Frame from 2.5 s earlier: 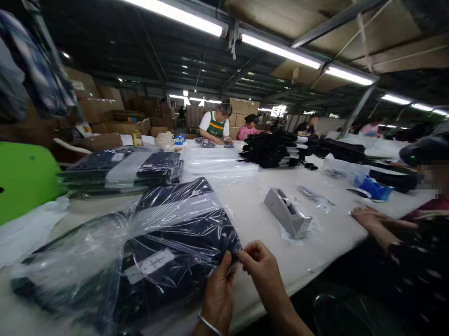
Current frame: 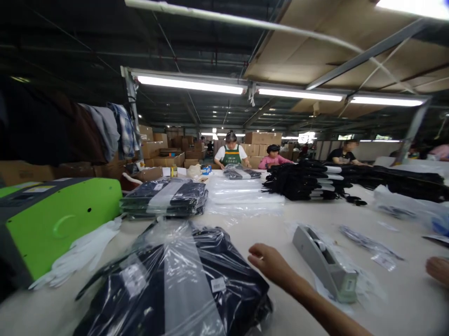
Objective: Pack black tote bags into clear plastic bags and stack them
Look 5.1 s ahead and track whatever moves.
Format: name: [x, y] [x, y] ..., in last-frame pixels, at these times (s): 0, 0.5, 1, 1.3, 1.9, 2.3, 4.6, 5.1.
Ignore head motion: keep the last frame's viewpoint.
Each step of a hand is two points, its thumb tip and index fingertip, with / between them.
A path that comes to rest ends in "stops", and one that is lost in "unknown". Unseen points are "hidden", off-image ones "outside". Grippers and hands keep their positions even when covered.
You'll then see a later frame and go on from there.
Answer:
black tote bag in clear plastic: hidden [168, 317] [225, 303] [222, 258] [222, 257] [222, 258] hidden hidden
right hand: [247, 262]/[244, 261] [247, 307]/[246, 322] unknown

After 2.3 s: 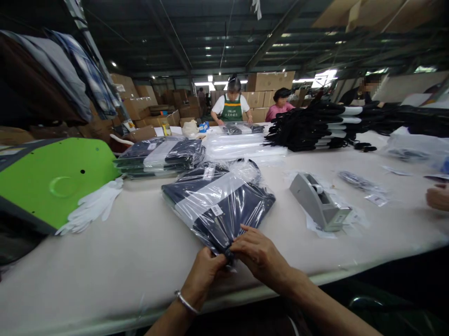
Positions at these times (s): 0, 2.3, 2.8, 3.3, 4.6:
right hand: [237, 253]/[231, 253] [344, 196]/[345, 203] unknown

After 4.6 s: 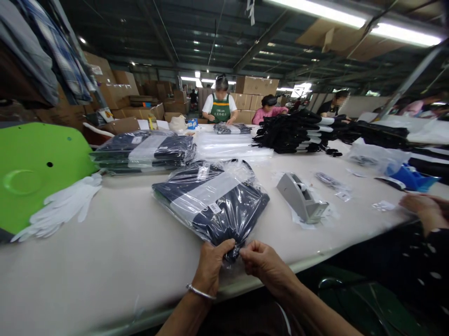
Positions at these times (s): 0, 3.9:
black tote bag in clear plastic: [212, 202] [145, 140]
left hand: [235, 238]/[231, 231] [117, 151]/[116, 151]
right hand: [241, 250]/[251, 255] [179, 139]/[182, 141]

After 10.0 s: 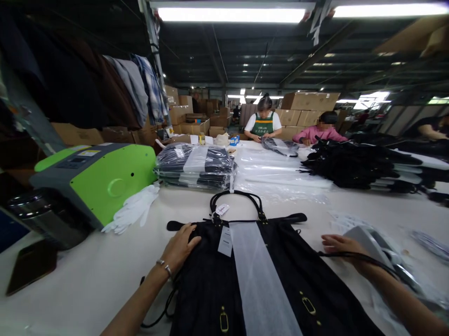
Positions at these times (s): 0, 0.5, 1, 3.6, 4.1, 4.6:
black tote bag with white paper band: [256, 280] [255, 278] [256, 275] [267, 257] [265, 254] [263, 259]
left hand: [198, 237]/[196, 226] [220, 209]/[218, 210] [227, 206]/[225, 204] outside [214, 235]/[210, 243] [205, 236]/[200, 228]
right hand: [320, 237]/[319, 240] [349, 272]/[357, 281] [339, 290]/[333, 288] [300, 284]/[292, 266] [299, 275]/[293, 262] [296, 266]/[295, 253]

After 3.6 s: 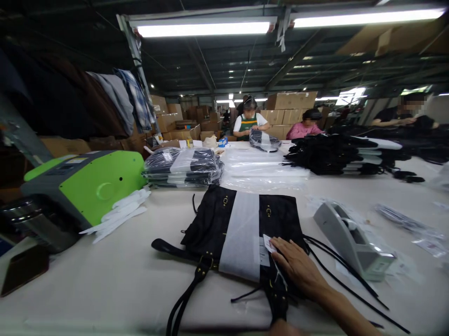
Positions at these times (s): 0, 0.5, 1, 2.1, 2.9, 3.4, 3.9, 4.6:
black tote bag with white paper band: [243, 233] [242, 233] [241, 237] [241, 236] [241, 236] [237, 230] [235, 242] [234, 247]
left hand: [307, 325]/[308, 317] [198, 222]/[195, 230] [190, 224]/[186, 219] [209, 191]/[205, 194] [208, 189]/[206, 197] [206, 184]/[200, 185] [204, 193]/[201, 191] [209, 202]/[206, 196]
right hand: [273, 254]/[269, 242] [271, 245]/[269, 237] [269, 238]/[270, 230] [287, 210]/[288, 213] [279, 190]/[282, 195] [276, 187]/[276, 200] [272, 199]/[276, 202] [270, 194]/[269, 193]

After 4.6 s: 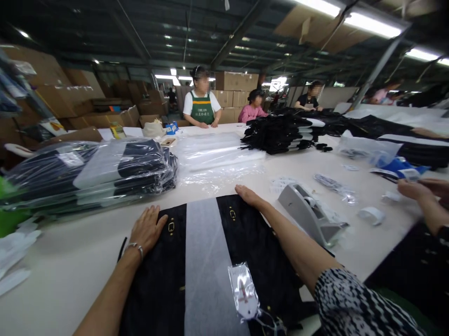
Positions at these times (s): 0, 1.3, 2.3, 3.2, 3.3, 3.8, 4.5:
black tote bag with white paper band: [208, 266] [210, 269] [213, 266] [209, 290] [210, 297] [210, 281] [212, 289]
left hand: [164, 218]/[157, 208] [165, 216]/[158, 208] [113, 241]/[122, 247] [132, 280]/[127, 263] [128, 271]/[122, 248] [168, 223]/[160, 212] [169, 222]/[160, 212]
right hand: [238, 188]/[236, 186] [255, 210]/[247, 207] [252, 213]/[252, 212] [257, 223]/[256, 215] [258, 212]/[264, 198] [228, 195]/[231, 187] [235, 238]/[232, 223]

